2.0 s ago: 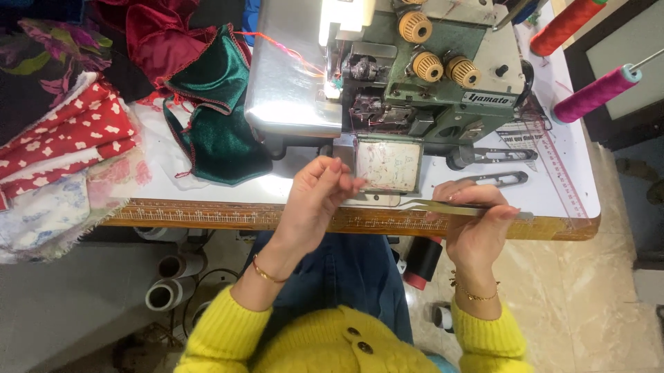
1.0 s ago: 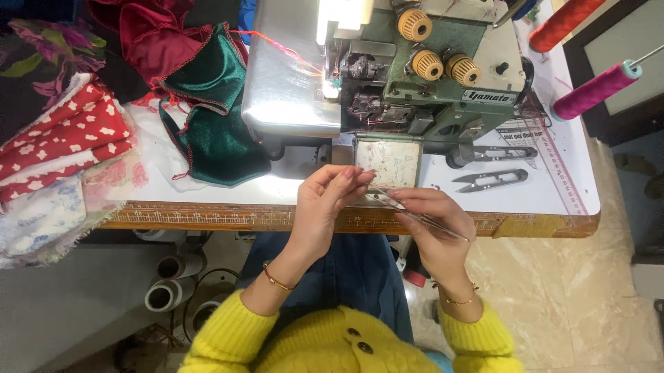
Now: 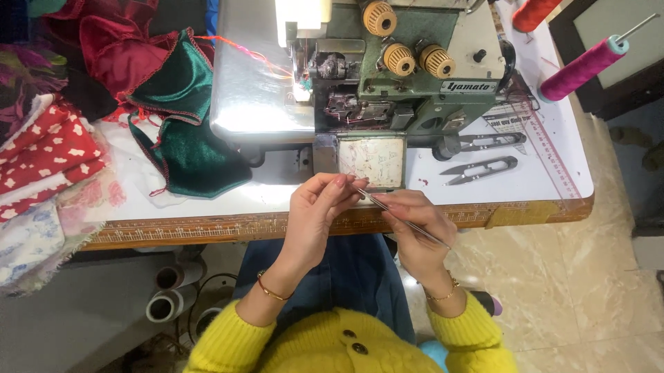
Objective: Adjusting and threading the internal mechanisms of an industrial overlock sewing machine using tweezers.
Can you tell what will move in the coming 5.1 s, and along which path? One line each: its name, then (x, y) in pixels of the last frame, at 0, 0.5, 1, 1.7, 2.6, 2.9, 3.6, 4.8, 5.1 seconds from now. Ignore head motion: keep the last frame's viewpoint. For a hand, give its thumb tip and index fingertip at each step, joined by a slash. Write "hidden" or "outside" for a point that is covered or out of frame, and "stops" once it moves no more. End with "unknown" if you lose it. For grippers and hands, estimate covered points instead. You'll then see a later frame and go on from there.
long metal tweezers: (403, 219) (411, 209) (411, 217) (388, 262) (439, 206) (420, 219) (366, 257) (376, 250) (378, 250)
left hand: (342, 177)/(354, 177) (332, 170)/(349, 158) (350, 181)/(357, 166) (323, 233)/(328, 231) (293, 217)/(297, 221) (304, 218)/(305, 221) (329, 228)/(332, 232) stops
right hand: (376, 207)/(382, 210) (394, 200)/(401, 205) (389, 206)/(394, 211) (373, 244)/(355, 232) (422, 187)/(424, 189) (468, 173)/(467, 175) (331, 243)/(330, 214) (339, 230)/(338, 233) (339, 229)/(338, 232)

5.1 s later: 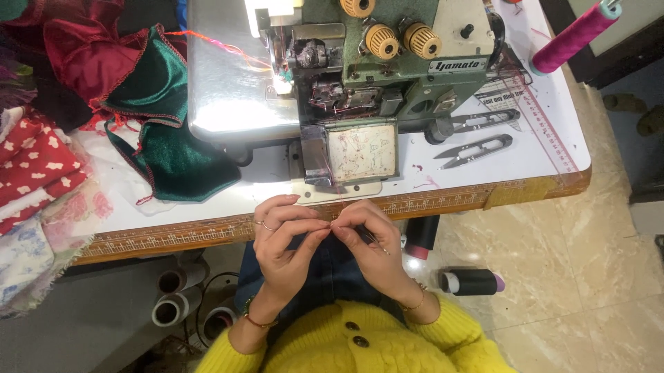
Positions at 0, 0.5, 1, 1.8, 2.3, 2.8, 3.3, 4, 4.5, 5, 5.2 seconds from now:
long metal tweezers: (376, 242) (372, 243) (366, 251) (363, 250) (373, 244) (371, 244) (367, 249) (450, 201) (431, 125) (420, 118) (431, 128)
left hand: (327, 226)/(326, 224) (324, 227)/(321, 227) (319, 227)/(317, 229) (315, 227)/(315, 234) (330, 232)/(326, 226) (324, 228)/(318, 227) (324, 229)/(317, 231) (303, 241)/(306, 233) stops
right hand: (335, 224)/(334, 227) (330, 226)/(329, 228) (325, 236)/(322, 223) (324, 232)/(321, 228) (329, 228)/(328, 228) (328, 229)/(327, 228) (324, 233)/(323, 228) (499, 222)/(433, 162) (411, 110)/(424, 111) (405, 100)/(410, 107) (416, 111)/(419, 117)

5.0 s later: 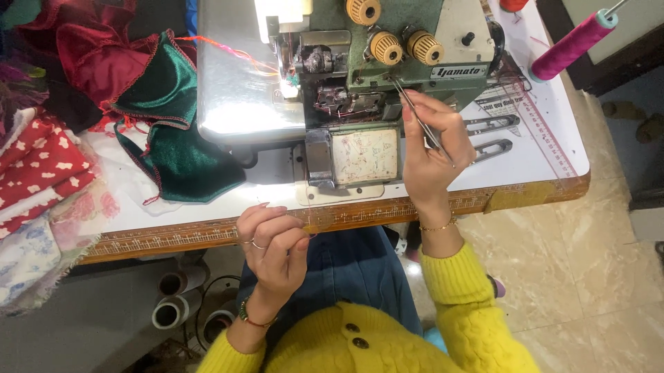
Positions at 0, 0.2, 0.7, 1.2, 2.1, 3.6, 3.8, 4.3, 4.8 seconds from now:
long metal tweezers: (422, 122) (433, 132) (426, 122) (387, 214) (402, 225) (380, 232) (389, 237) (391, 254) (378, 259)
left hand: (308, 240)/(309, 234) (307, 239)/(309, 232) (307, 239)/(309, 233) (290, 236)/(295, 230) (296, 238)/(299, 230) (302, 216)/(305, 221) (300, 217)/(304, 223) stops
right hand: (408, 104)/(412, 111) (418, 115)/(422, 121) (409, 106)/(415, 112) (359, 211)/(363, 208) (391, 212)/(387, 213) (357, 236)/(367, 226) (369, 236)/(377, 228) (370, 251)/(377, 246) (357, 258)/(369, 253)

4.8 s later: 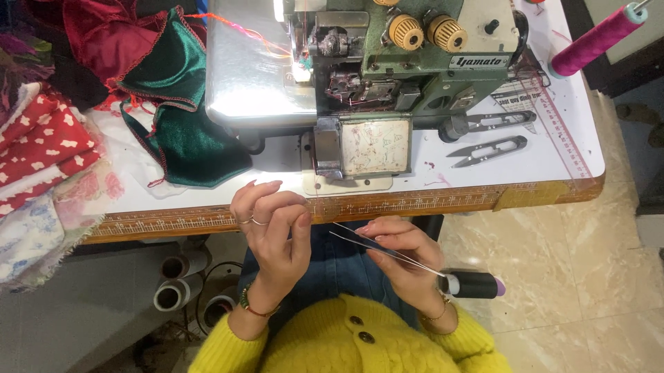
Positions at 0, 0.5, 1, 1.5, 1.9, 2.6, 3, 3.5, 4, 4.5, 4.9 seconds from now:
left hand: (308, 210)/(312, 216) (306, 216)/(310, 216) (313, 210)/(314, 213) (321, 206)/(319, 211) stops
right hand: (365, 249)/(378, 244) (369, 250)/(378, 245) (365, 243)/(374, 239) (357, 239)/(367, 235) stops

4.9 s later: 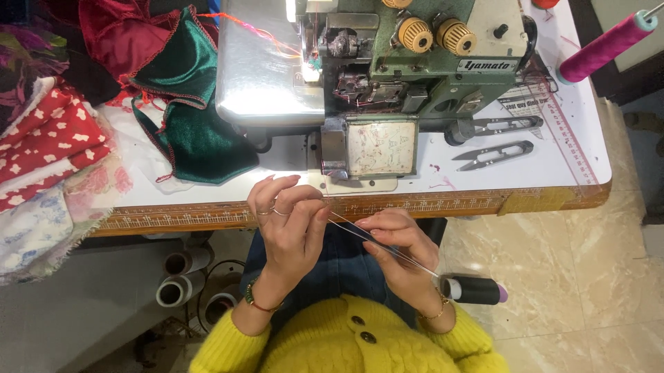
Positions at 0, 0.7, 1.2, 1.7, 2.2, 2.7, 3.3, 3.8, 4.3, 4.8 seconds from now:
long metal tweezers: (382, 245) (395, 235) (389, 242) (386, 242) (385, 242) (387, 242) (387, 241) (388, 236) stops
left hand: (326, 205)/(326, 212) (328, 200)/(325, 206) (326, 193)/(326, 202) (328, 194)/(325, 202) (326, 194)/(325, 203) (327, 195)/(325, 206) (328, 195)/(328, 205) (330, 194)/(330, 205) (336, 195)/(334, 205) (336, 196)/(334, 204)
right hand: (361, 239)/(368, 237) (376, 227)/(384, 227) (366, 238)/(373, 236) (363, 236)/(371, 234) (361, 238)/(371, 236) (363, 235)/(373, 236) (363, 236)/(373, 235) (367, 230)/(376, 229) stops

